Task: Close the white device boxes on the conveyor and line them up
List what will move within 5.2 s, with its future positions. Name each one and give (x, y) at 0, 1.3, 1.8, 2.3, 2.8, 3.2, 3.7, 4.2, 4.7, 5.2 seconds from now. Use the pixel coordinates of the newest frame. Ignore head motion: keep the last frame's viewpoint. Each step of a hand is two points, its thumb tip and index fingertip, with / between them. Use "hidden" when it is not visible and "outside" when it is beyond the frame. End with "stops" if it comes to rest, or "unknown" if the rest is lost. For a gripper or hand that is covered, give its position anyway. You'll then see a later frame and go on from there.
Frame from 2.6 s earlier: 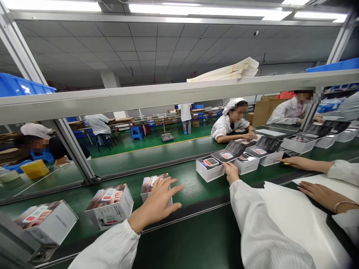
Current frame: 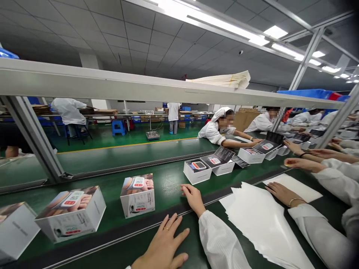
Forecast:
white device box: (197, 171) (181, 176) (174, 176) (162, 191) (130, 199) stops
white device box: (222, 166) (222, 166) (222, 166) (222, 166) (193, 171) (188, 173) (179, 175) (166, 193) (125, 191) (125, 191)
left hand: (186, 258)/(192, 229) (182, 247)/(188, 229) (169, 188)/(168, 172) (162, 198)/(170, 171) (156, 199)/(161, 176) (170, 207)/(178, 192) (173, 188)/(172, 170) (169, 194)/(178, 173) (168, 206)/(177, 185) (188, 257)/(195, 229)
right hand: (183, 186)/(180, 186) (195, 171)/(194, 172) (181, 180)/(182, 173) unknown

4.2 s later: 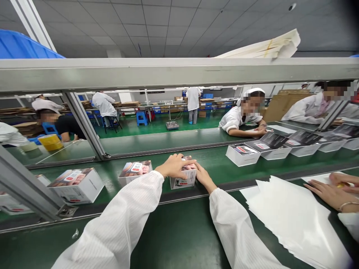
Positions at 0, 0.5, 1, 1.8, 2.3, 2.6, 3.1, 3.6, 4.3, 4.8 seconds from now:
white device box: (183, 173) (148, 167) stops
white device box: (243, 154) (243, 154) (243, 154) (243, 154) (243, 154) (243, 154) (243, 154) (190, 159) (174, 162) (166, 173)
left hand: (187, 177)/(196, 159) (185, 187)/(194, 169) (203, 231)/(211, 210) unknown
right hand: (193, 164)/(190, 162) (207, 175)/(204, 174) (205, 176)/(202, 176) (206, 178)/(202, 176) (206, 178)/(201, 176) (206, 178)/(202, 176) (206, 178)/(203, 178) (212, 156)/(211, 161) (194, 166)/(194, 161) (186, 165)/(184, 164)

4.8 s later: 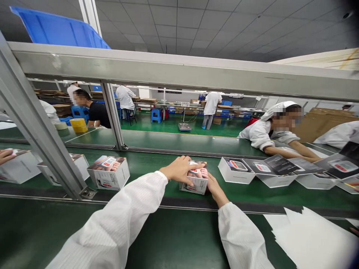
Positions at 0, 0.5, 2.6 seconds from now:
white device box: (195, 179) (180, 181) (99, 174)
white device box: (236, 170) (229, 170) (132, 178)
left hand: (194, 186)/(205, 165) (179, 186)/(188, 164) (197, 188)/(205, 167)
right hand: (203, 171)/(200, 170) (244, 165)/(246, 172) unknown

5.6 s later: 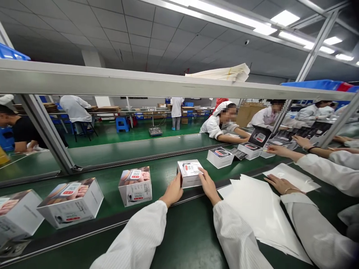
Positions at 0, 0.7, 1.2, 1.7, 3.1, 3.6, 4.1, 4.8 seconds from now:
white device box: (190, 173) (169, 180) (158, 184) (115, 185) stops
white device box: (220, 157) (220, 157) (209, 159) (198, 164) (173, 181) (74, 193) stops
right hand: (201, 173)/(199, 168) (185, 173)/(181, 172) (219, 160)/(222, 159) (211, 159)/(209, 160) (190, 174)/(187, 173) (191, 180)/(187, 178) (191, 181)/(189, 180) (191, 182)/(189, 181)

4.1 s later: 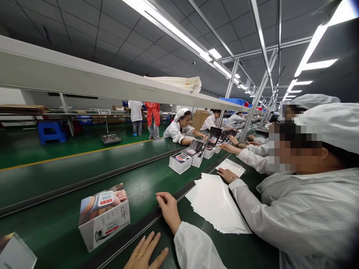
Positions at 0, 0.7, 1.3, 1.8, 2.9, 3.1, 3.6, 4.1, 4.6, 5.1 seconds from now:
white device box: (180, 162) (180, 162) (180, 162) (180, 162) (180, 162) (180, 162) (135, 187) (117, 195) (100, 204) (26, 267)
right hand: (158, 197)/(156, 196) (159, 198)/(156, 197) (158, 198)/(156, 198) (158, 199)/(157, 198) (159, 199)/(157, 198) (159, 200)/(157, 199) (159, 177)/(157, 182) (144, 188)/(144, 180) (131, 191)/(134, 185) (137, 189)/(137, 190)

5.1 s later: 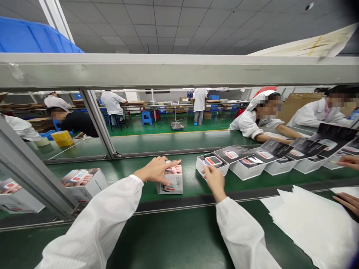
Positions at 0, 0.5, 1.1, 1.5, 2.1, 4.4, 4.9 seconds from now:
white device box: (169, 178) (163, 180) (145, 178) stops
white device box: (211, 165) (212, 166) (200, 168) (203, 175) (168, 182) (119, 184) (119, 184)
white device box: (247, 167) (247, 167) (247, 167) (247, 167) (220, 168) (169, 180) (169, 180)
white device box: (279, 164) (279, 164) (279, 164) (279, 164) (279, 164) (228, 170) (241, 169)
left hand: (170, 183)/(181, 160) (163, 183)/(171, 160) (187, 183)/(184, 162) (183, 182)/(194, 158) (171, 181)/(177, 159) (203, 172)/(209, 154) (198, 180)/(199, 159)
right hand: (204, 167)/(203, 168) (218, 159)/(218, 156) (204, 167)/(202, 161) unknown

